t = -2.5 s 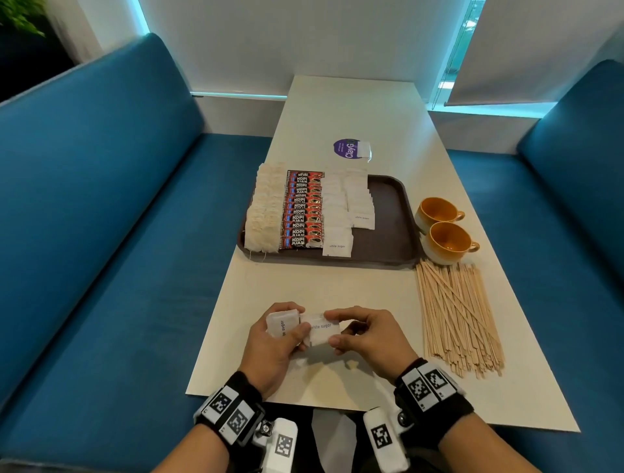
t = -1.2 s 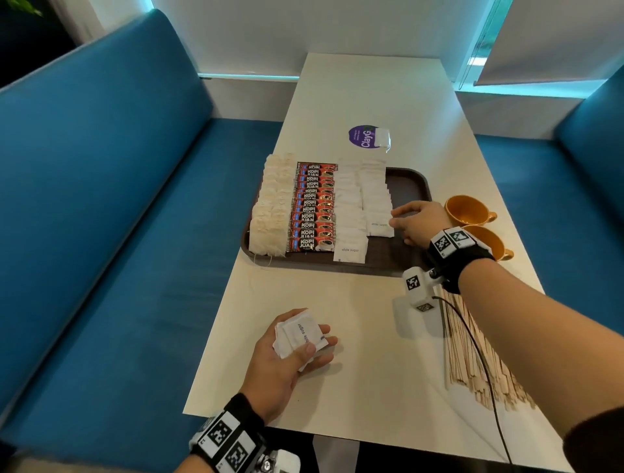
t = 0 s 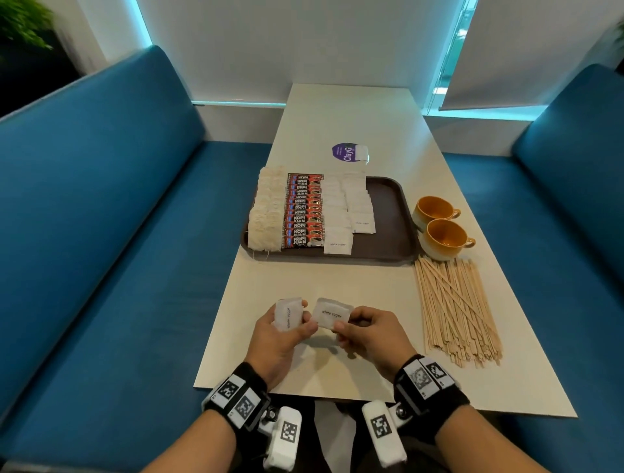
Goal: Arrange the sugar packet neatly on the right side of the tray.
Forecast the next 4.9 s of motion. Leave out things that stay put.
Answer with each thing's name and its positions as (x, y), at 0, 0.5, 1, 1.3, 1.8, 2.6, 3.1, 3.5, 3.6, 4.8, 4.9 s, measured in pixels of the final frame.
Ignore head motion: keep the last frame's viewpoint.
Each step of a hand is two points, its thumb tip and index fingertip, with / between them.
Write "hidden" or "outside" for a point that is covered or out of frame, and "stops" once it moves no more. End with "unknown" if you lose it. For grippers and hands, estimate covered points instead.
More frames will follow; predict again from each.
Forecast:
stack of white sugar packets: (288, 314) (291, 315) (290, 315) (292, 319) (297, 314) (302, 317) (290, 322) (289, 324) (291, 324) (290, 316) (292, 317)
white sugar packet: (331, 313) (326, 309) (319, 329) (347, 280) (363, 232) (365, 232) (365, 232) (365, 232) (365, 232) hidden hidden
white sugar packet: hidden hidden hidden hidden hidden hidden (328, 328) (328, 325) (328, 327) (370, 232) (366, 230)
left hand: (315, 328)/(304, 307) (318, 327)/(308, 310) (304, 310)/(308, 308) (299, 308)/(305, 298) (304, 316)/(306, 297) (312, 323)/(306, 308) (313, 321)/(304, 312) (318, 339)/(306, 319) (316, 330)/(308, 321) (296, 324)/(296, 299) (298, 322)/(299, 299)
right hand: (336, 327)/(342, 328) (341, 315)/(342, 308) (332, 338)/(328, 316) (360, 289)/(358, 276) (370, 232)/(370, 225) (332, 288)/(330, 281) (341, 331)/(345, 329) (343, 333)/(336, 321) (342, 337)/(338, 316) (381, 237)/(378, 228) (378, 233)/(375, 224)

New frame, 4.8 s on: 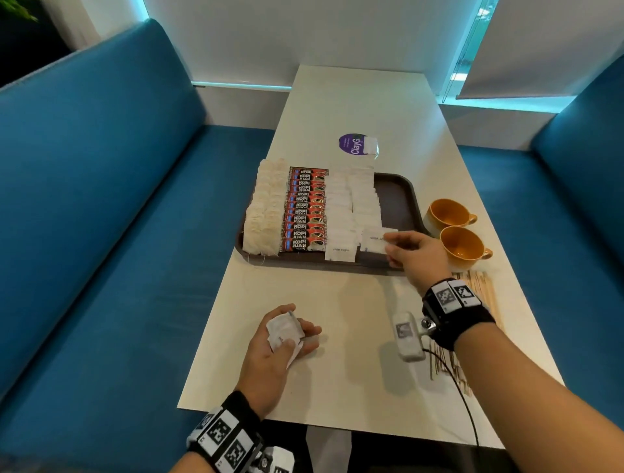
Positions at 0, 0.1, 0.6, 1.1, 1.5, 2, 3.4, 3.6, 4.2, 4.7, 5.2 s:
white sugar packet: hidden hidden hidden hidden (329, 348) (328, 344) (367, 252) (366, 251) (370, 258) stops
white sugar packet: hidden hidden hidden hidden (286, 335) (287, 337) (303, 331) (307, 335) (316, 345) (335, 368) (324, 340)
left hand: (291, 341)/(292, 312) (293, 338)/(295, 313) (304, 335)/(300, 314) (296, 338)/(297, 314) (308, 340)/(302, 322) (312, 360)/(301, 323) (302, 331)/(300, 329) (308, 332)/(303, 335) (302, 335)/(309, 344) (315, 348)/(315, 338) (318, 346)/(311, 341)
right hand: (389, 246)/(386, 236) (385, 240)/(383, 231) (375, 246)/(375, 239) (349, 306)/(347, 298) (339, 351)/(341, 331) (340, 357)/(336, 338) (373, 252)/(373, 245) (374, 252)/(376, 246) (333, 341)/(334, 343) (324, 344)/(321, 334) (336, 347)/(344, 338)

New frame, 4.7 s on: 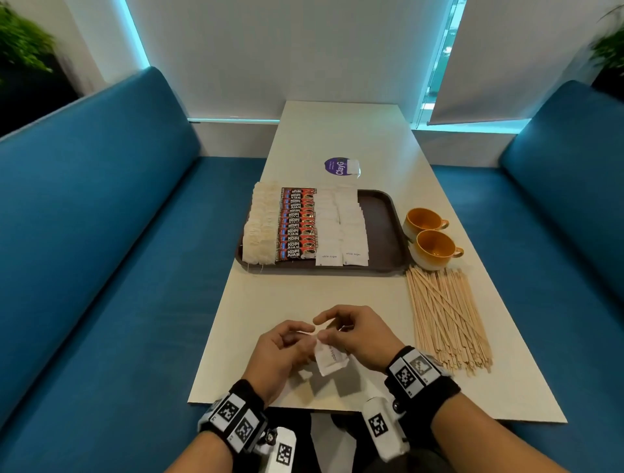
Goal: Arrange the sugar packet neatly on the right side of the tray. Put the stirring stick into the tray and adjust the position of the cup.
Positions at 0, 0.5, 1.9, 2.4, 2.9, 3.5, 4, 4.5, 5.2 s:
white sugar packet: (331, 357) (320, 334) (357, 259) stops
left hand: (312, 339)/(311, 332) (314, 338)/(309, 335) (328, 269)/(321, 253) (326, 264)/(321, 249) (327, 263)/(323, 253) (324, 262)/(322, 254) (334, 261)/(331, 239) (405, 319)/(413, 297) (427, 324)/(444, 295)
right hand: (319, 334)/(317, 325) (331, 337)/(337, 329) (364, 237)/(367, 232) (369, 228)/(368, 230) (359, 213)/(360, 214) (354, 200)/(355, 204) (412, 217)/(404, 207) (464, 307)/(490, 305) (441, 335)/(466, 320)

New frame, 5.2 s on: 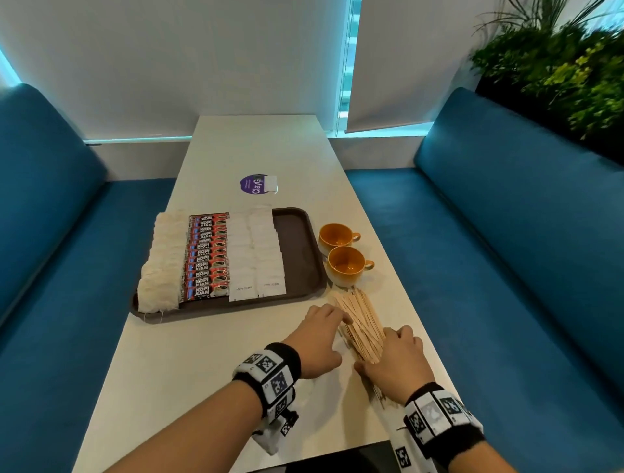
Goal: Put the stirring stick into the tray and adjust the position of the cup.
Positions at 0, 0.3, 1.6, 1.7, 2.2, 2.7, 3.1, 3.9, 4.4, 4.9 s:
bunch of wooden stirring sticks: (364, 332) (346, 359) (277, 362) (277, 363) (276, 365) (277, 365) (270, 331) (256, 337) (250, 319) (265, 315)
left hand: (337, 350)/(353, 316) (336, 368)/(354, 312) (249, 394)/(259, 366) (255, 389)/(262, 363) (259, 379)/(263, 363) (256, 376)/(262, 364) (256, 356)/(254, 344) (270, 325)/(264, 301) (268, 326)/(262, 324) (281, 330)/(279, 309)
right hand: (354, 356)/(379, 334) (334, 379)/(347, 342) (282, 385)/(284, 356) (281, 387)/(283, 356) (279, 387)/(281, 363) (280, 384)/(286, 372) (265, 347)/(268, 319) (204, 301)/(212, 319) (207, 290)/(213, 264) (211, 311)/(219, 311)

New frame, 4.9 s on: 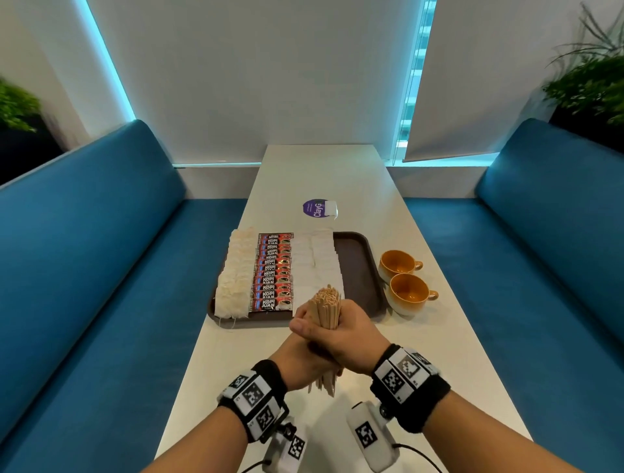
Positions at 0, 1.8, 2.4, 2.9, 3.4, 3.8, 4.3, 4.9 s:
bunch of wooden stirring sticks: (326, 334) (337, 353) (325, 334) (347, 264) (352, 256) (348, 261) (347, 262) (347, 256)
left hand: (349, 350)/(348, 328) (354, 325)/(358, 331) (327, 293)/(330, 306) (289, 280)/(288, 270) (275, 315)/(278, 309) (275, 316)/(278, 310) (269, 318)/(276, 314) (269, 317)/(275, 315)
right hand: (293, 321)/(297, 322) (318, 363)/(316, 368) (299, 343)/(308, 351) (322, 260)/(335, 268) (336, 260)/(352, 261) (335, 255)/(356, 257) (354, 253)/(355, 256) (350, 274)/(353, 280)

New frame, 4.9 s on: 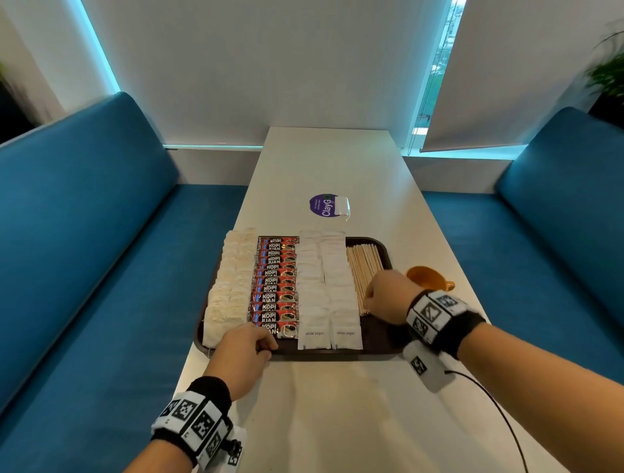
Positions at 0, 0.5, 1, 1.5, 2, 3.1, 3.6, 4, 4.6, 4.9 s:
bunch of wooden stirring sticks: (367, 276) (368, 275) (367, 275) (356, 246) stops
brown tray with sachets: (301, 295) (301, 295) (301, 295) (301, 295) (304, 295) (296, 258) stops
orange cup: (426, 281) (426, 281) (426, 281) (426, 281) (426, 281) (426, 281) (426, 281) (427, 283) (405, 245) (395, 224)
orange cup: (444, 320) (444, 320) (444, 320) (444, 320) (444, 320) (444, 320) (444, 320) (444, 323) (396, 327) (389, 325)
left hand: (270, 351)/(277, 349) (269, 351)/(278, 349) (268, 350)/(278, 348) (264, 347)/(273, 346) (226, 352)/(187, 322) (226, 300)/(195, 272) (411, 327)/(420, 323) (434, 342)/(446, 325) (393, 340)/(396, 335) (391, 334)/(387, 335)
right hand: (370, 298)/(373, 305) (365, 313)/(368, 316) (369, 314)/(372, 318) (376, 315)/(376, 318) (391, 357)/(410, 345) (368, 310)/(380, 302) (472, 291)/(467, 286) (445, 299)/(437, 292) (417, 252)/(416, 247) (407, 229)/(407, 224)

